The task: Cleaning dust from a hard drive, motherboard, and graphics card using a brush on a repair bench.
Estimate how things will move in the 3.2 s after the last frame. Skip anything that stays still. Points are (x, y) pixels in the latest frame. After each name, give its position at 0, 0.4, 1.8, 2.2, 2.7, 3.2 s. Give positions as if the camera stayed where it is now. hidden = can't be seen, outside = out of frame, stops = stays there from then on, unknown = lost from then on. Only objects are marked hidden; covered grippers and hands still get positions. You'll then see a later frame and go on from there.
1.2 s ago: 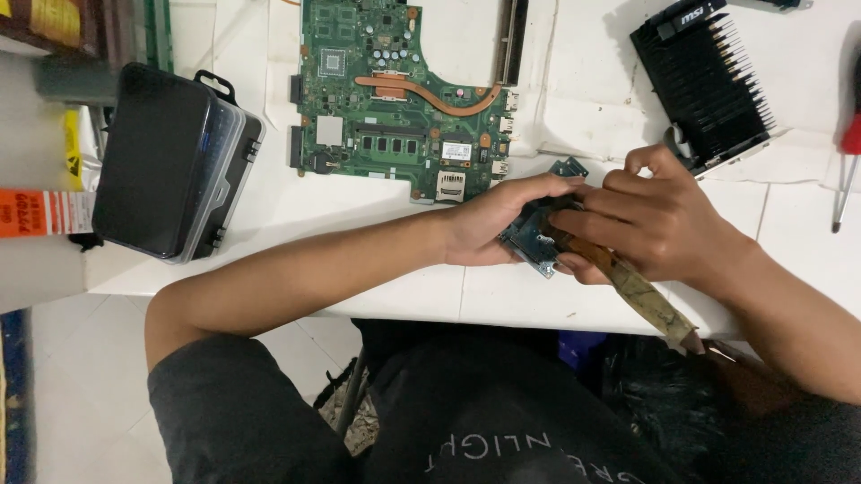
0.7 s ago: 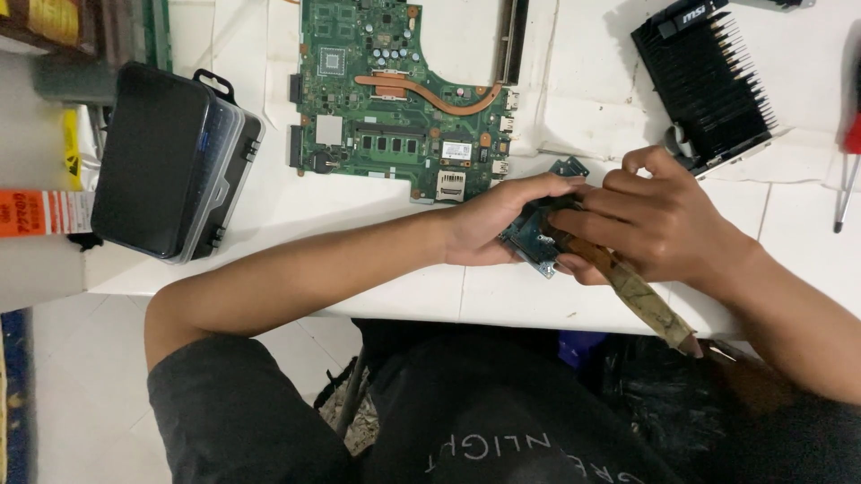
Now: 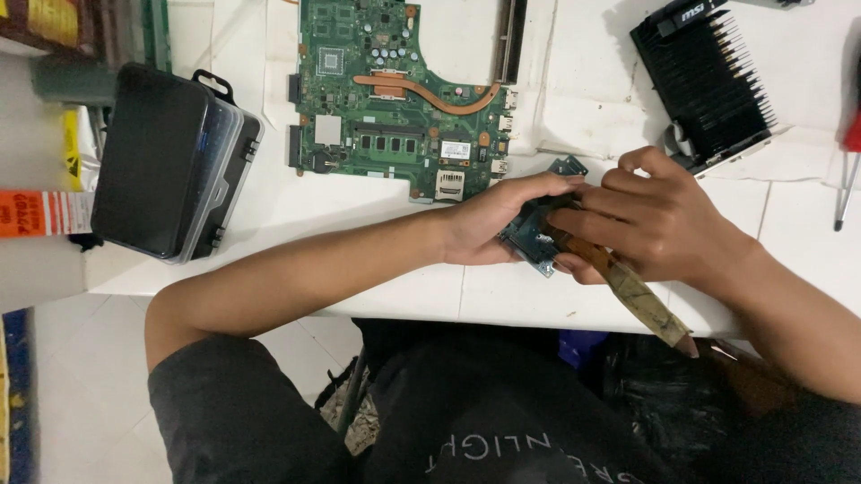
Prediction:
brush with worn wooden handle: (619, 277) (617, 279) (627, 276) (632, 273) (639, 268) (639, 267)

